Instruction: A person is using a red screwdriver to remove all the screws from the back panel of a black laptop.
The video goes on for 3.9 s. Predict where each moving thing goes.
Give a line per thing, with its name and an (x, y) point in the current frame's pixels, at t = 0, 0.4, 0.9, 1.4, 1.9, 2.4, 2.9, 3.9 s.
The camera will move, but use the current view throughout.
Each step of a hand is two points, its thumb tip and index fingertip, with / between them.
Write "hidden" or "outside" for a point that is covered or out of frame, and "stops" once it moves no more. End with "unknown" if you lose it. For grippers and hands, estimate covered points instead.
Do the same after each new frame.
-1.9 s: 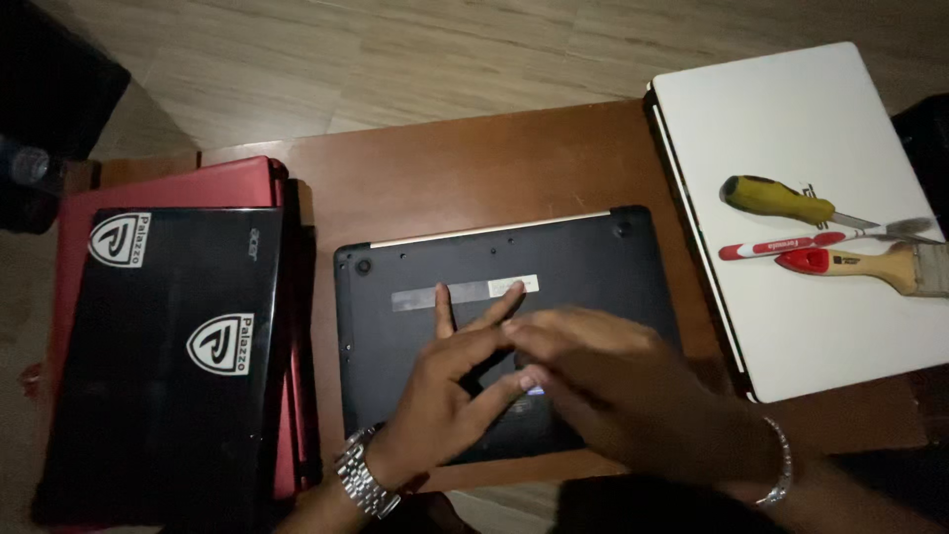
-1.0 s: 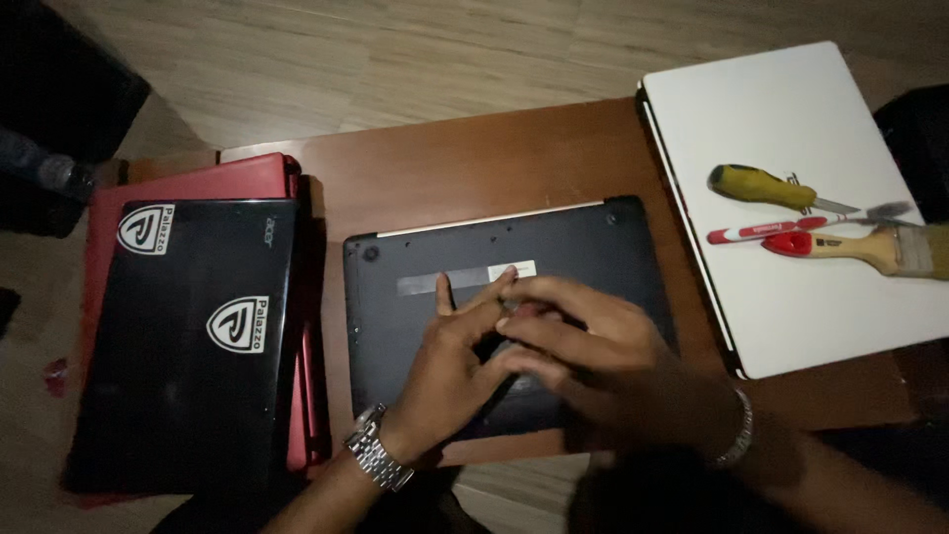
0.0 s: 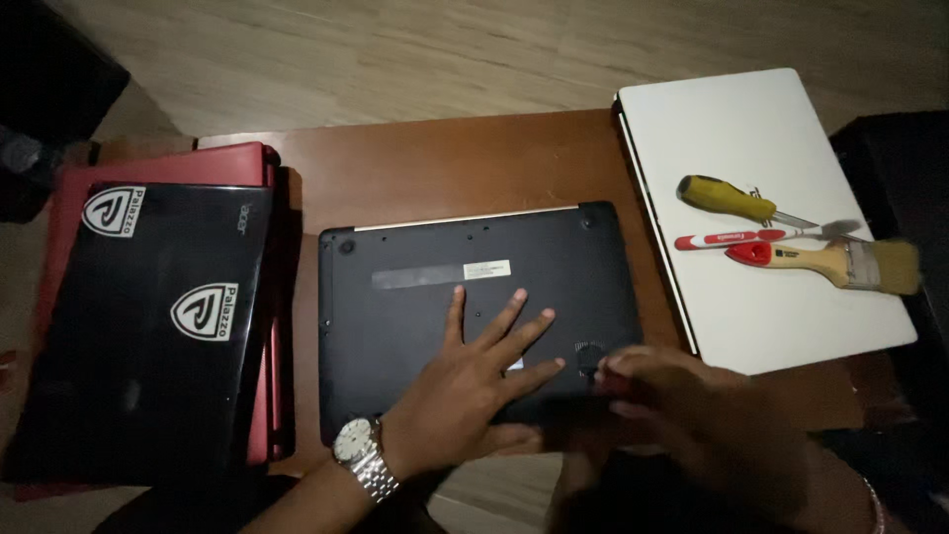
red screwdriver: (608, 383) (586, 399) (573, 403) (583, 401) (588, 409) hidden hidden hidden
left hand: (538, 442)/(563, 365) (541, 434)/(569, 363) (584, 405)/(569, 419) (584, 413)/(593, 403) (598, 417)/(616, 392) (582, 433)/(612, 386) (586, 413)/(606, 384) (596, 425)/(603, 392)
right hand: (626, 416)/(608, 369) (597, 434)/(568, 387) (554, 418)/(545, 412) (563, 417)/(549, 401) (555, 423)/(553, 410) (560, 426)/(543, 402) (601, 461)/(575, 383) (610, 444)/(576, 410)

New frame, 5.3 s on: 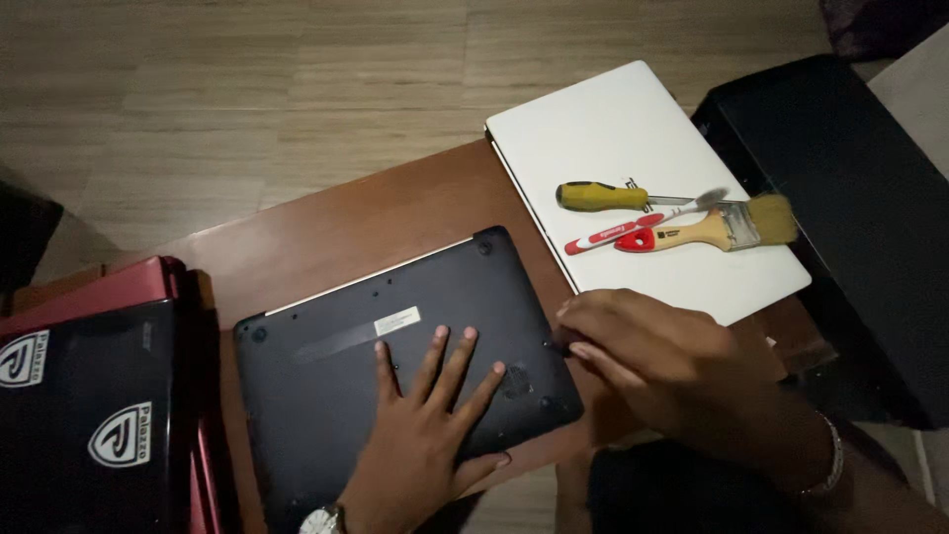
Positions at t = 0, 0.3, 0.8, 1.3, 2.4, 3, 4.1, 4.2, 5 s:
red screwdriver: (565, 338) (572, 331) hidden hidden hidden hidden (582, 358) (581, 373) (529, 373)
black laptop with white label on its back panel: (403, 377) (403, 377) (403, 377) (403, 377) (403, 377) (403, 377) (392, 364) (379, 358) (363, 352)
left hand: (512, 460)/(506, 366) (510, 460)/(507, 362) (540, 357)/(557, 339) (555, 346)/(538, 339) (556, 342)/(555, 348) (554, 350)/(546, 351) (542, 429)/(538, 323) (530, 421)/(524, 315) (520, 402)/(524, 352)
right hand: (575, 351)/(560, 319) (573, 351)/(561, 321) (567, 353)/(540, 319) (547, 343)/(529, 319) (555, 330)/(534, 306) (546, 354)/(532, 330) (597, 373)/(557, 332) (593, 382)/(562, 345) (547, 393)/(519, 360)

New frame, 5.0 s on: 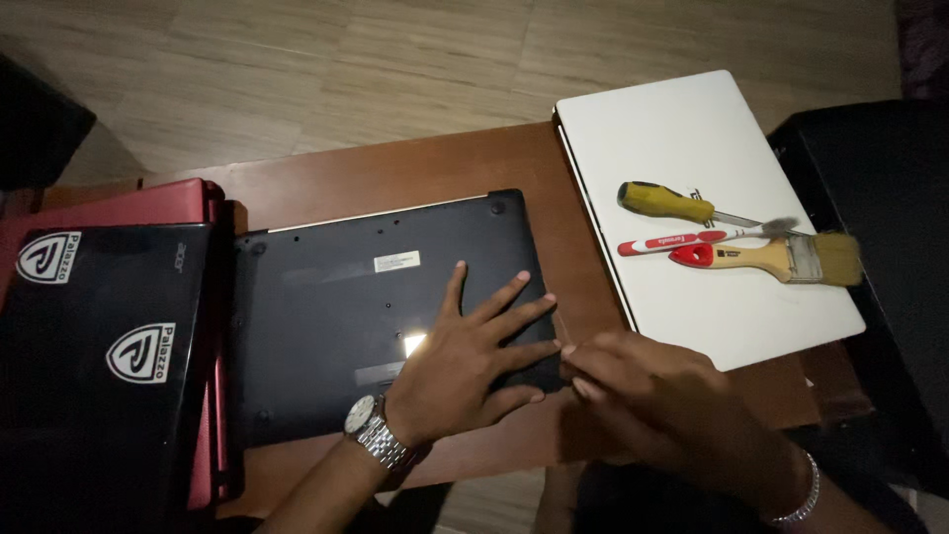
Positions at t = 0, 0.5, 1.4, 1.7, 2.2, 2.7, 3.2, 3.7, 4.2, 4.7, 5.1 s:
red screwdriver: (569, 371) (570, 377) (555, 368) (570, 365) (571, 367) (566, 365) (570, 367) (574, 369) (587, 365) (634, 344) (654, 332)
left hand: (547, 398)/(559, 349) (547, 403)/(565, 355) (572, 391)/(572, 375) (575, 386)/(549, 368) (573, 379)/(549, 364) (576, 384)/(557, 362) (574, 383)/(560, 367) (578, 384)/(566, 360) (576, 389)/(574, 351) (569, 370)/(575, 348) (569, 353)/(569, 350)
right hand: (583, 395)/(563, 355) (560, 406)/(572, 374) (556, 395)/(545, 357) (559, 388)/(556, 344) (557, 394)/(556, 343) (560, 380)/(560, 352) (565, 373)/(559, 356) (562, 391)/(563, 344) (580, 383)/(582, 340) (616, 368)/(634, 316) (637, 357)/(657, 305)

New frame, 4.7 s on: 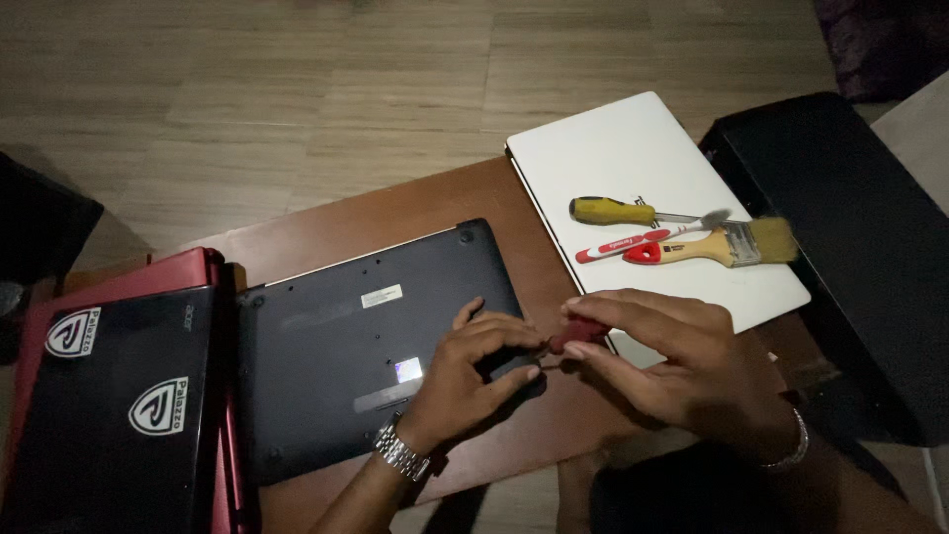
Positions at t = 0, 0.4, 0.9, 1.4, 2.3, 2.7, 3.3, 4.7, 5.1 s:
red screwdriver: (577, 331) (591, 318) (626, 276) (593, 286) (349, 485) (329, 482) (341, 480) (237, 530) (281, 510)
black laptop with white label on its back panel: (383, 349) (383, 349) (383, 349) (388, 345) (399, 361) stops
left hand: (541, 369)/(543, 348) (540, 354)/(538, 351) (541, 316)/(542, 295) (390, 450)/(333, 355) (294, 501)/(290, 486) (242, 514)/(260, 491) (278, 516)/(285, 474) outside/(249, 496) outside
right hand: (567, 355)/(571, 307) (583, 343)/(587, 294) (610, 290)/(618, 253) (586, 287)/(594, 243) (372, 508)/(344, 463) (356, 501)/(322, 464) (353, 513)/(346, 458) outside (310, 512)/(335, 486)

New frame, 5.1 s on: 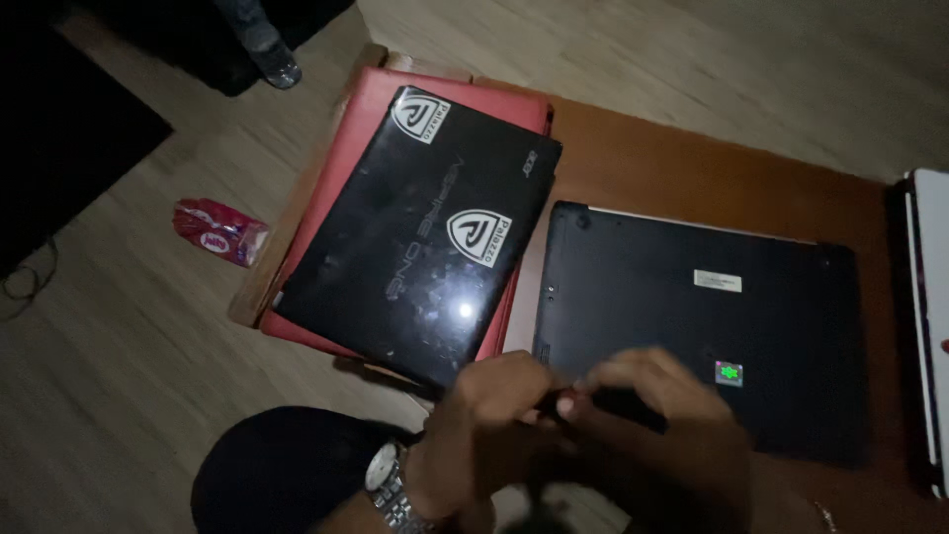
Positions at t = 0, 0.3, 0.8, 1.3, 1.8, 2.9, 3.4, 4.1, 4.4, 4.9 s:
red screwdriver: (566, 400) (571, 406) (578, 403) (522, 429) (526, 419) (568, 413) (560, 416) (558, 411) (562, 402) (544, 388)
left hand: (585, 421)/(548, 417) (580, 410)/(573, 404) (581, 426)/(574, 386) (516, 457)/(515, 369) (503, 451)/(513, 353) (575, 419)/(562, 396) (588, 432)/(555, 402) (568, 421)/(547, 402) (547, 402)/(542, 388) (589, 403)/(590, 381)
right hand: (569, 414)/(577, 400) (573, 427)/(574, 402) (569, 446)/(573, 423) (565, 447)/(540, 420) (572, 436)/(568, 407) (600, 438)/(570, 409) (575, 441)/(578, 408) (555, 433)/(555, 400) (583, 426)/(564, 426) (627, 467)/(573, 406)

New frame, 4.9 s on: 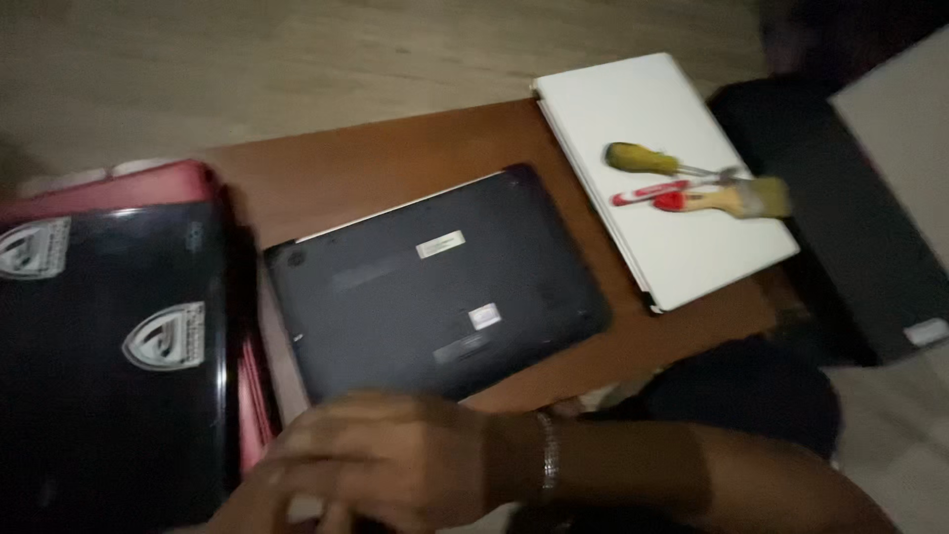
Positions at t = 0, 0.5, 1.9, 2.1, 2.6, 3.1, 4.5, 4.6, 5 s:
red screwdriver: (289, 463) (257, 464) (229, 441) (255, 449) (273, 434) (305, 396) (169, 287) (141, 291) (176, 290)
left hand: (384, 424)/(376, 404) (293, 458)/(279, 444) (304, 434)/(289, 413) (316, 386)/(312, 377) (340, 426)/(340, 408) (358, 394)/(354, 390) (206, 298)/(187, 302) (186, 294)/(162, 295) (226, 323)/(174, 255)
right hand: (337, 512)/(276, 485) (345, 411)/(316, 403) (579, 239)/(599, 229) (603, 228)/(612, 234) (571, 220)/(568, 210) (468, 285)/(456, 189) (542, 326)/(490, 236) (552, 324)/(497, 241) (560, 310)/(510, 243)

